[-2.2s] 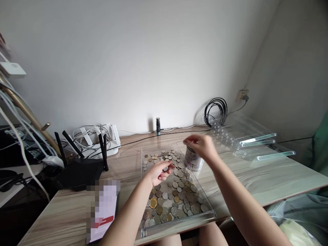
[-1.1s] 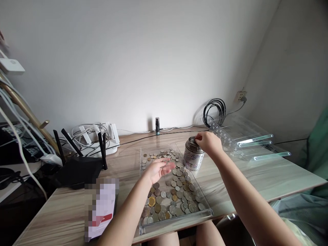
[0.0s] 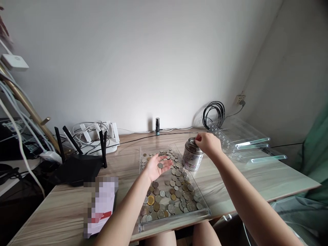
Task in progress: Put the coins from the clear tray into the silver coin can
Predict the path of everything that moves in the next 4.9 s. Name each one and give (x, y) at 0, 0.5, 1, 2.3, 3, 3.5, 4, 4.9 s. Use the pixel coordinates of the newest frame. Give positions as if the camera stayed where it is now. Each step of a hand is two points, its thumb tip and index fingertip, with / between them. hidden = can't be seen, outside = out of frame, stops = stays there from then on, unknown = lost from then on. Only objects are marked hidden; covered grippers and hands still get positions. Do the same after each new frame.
left hand: (160, 153)/(168, 156) (155, 148)/(169, 151) (160, 157)/(162, 158) (150, 181)/(152, 177) (165, 159)/(170, 166) (168, 158)/(164, 166) (169, 156)/(168, 164) (158, 149)/(170, 153)
right hand: (198, 140)/(198, 141) (164, 166)/(163, 167) (198, 141)/(198, 144) (188, 181)/(181, 179) (169, 164)/(169, 165) (195, 140)/(199, 144) (166, 166)/(165, 161) (177, 151)/(176, 148)

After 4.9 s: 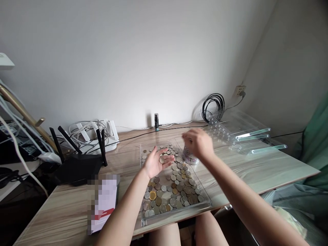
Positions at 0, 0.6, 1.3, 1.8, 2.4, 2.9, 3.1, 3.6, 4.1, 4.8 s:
left hand: (157, 146)/(169, 149) (160, 154)/(163, 154) (159, 166)/(157, 163) (160, 165)/(160, 158) (157, 162)/(160, 159) (158, 162)/(160, 162) (158, 163)/(160, 160) (158, 163)/(159, 162) (155, 162)/(158, 165) (149, 157)/(153, 155)
right hand: (176, 147)/(175, 144) (198, 135)/(198, 136) (197, 135)/(197, 136) (166, 158)/(163, 155) (168, 160)/(165, 158) (181, 140)/(180, 139) (194, 135)/(194, 136) (197, 136)/(193, 135) (196, 135)/(188, 128) (161, 163)/(159, 159)

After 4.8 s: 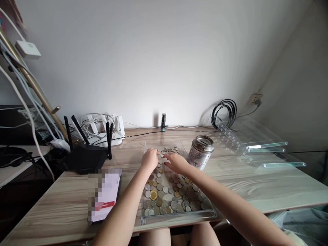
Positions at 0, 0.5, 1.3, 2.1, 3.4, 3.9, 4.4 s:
left hand: (154, 155)/(157, 155) (155, 168)/(157, 167) (157, 150)/(158, 151) (159, 151)/(160, 151) (172, 155)/(166, 163) (160, 214)/(168, 201) (164, 213)/(168, 213)
right hand: (166, 164)/(163, 159) (164, 163)/(162, 161) (181, 168)/(175, 164) (200, 206)/(188, 194) (191, 211)/(174, 200) (192, 210)/(184, 208) (193, 208)/(196, 209)

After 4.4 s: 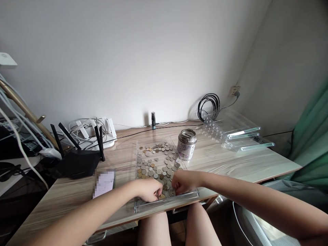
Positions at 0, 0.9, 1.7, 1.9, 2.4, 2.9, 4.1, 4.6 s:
left hand: (154, 201)/(158, 201) (157, 147)/(157, 149) (157, 145)/(159, 147) (161, 148)/(161, 152) (161, 150)/(163, 153) (158, 145)/(161, 151) (156, 152)/(159, 154) (158, 147)/(162, 150)
right hand: (179, 193)/(182, 193) (180, 126)/(180, 127) (157, 149)/(154, 148) (162, 144)/(159, 143) (188, 134)/(188, 133) (157, 151)/(156, 150) (173, 136)/(171, 137) (161, 147)/(160, 148)

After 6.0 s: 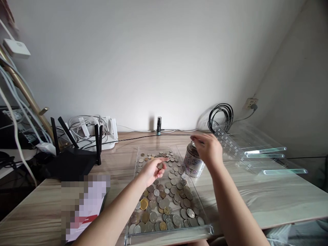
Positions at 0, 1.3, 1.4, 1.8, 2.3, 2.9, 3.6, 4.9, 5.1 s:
left hand: (163, 161)/(169, 160) (162, 160)/(165, 159) (162, 160)/(166, 159) (155, 150)/(165, 153) (169, 166)/(171, 166) (160, 166)/(163, 163) (162, 193)/(163, 187) (167, 199)/(167, 196) (171, 174)/(170, 180)
right hand: (193, 139)/(190, 138) (201, 144)/(200, 145) (201, 144)/(199, 145) (163, 164)/(161, 163) (198, 137)/(197, 139) (192, 139)/(188, 138) (178, 200)/(178, 197) (200, 224)/(202, 228) (193, 211)/(196, 216)

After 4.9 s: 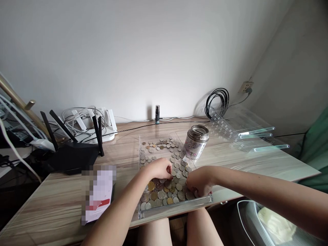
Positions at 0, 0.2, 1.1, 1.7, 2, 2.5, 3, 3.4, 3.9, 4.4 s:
small handful of coins: hidden hidden (158, 156) (162, 159) (159, 152) (163, 154) (161, 152) (163, 157) (160, 149) (159, 153)
left hand: (173, 180)/(172, 177) (174, 159)/(174, 164) (163, 150)/(163, 151) (166, 145)/(170, 157) (159, 144)/(164, 149) (168, 148)/(169, 154) (163, 141)/(164, 150) (167, 151)/(169, 152) (166, 141)/(166, 147) (159, 148)/(164, 147)
right hand: (203, 196)/(205, 199) (197, 187)/(200, 190) (196, 196)/(190, 195) (163, 151)/(162, 153) (166, 135)/(164, 136) (197, 128)/(197, 129) (162, 146)/(161, 147) (198, 127)/(197, 129) (166, 146)/(163, 145) (202, 128)/(199, 128)

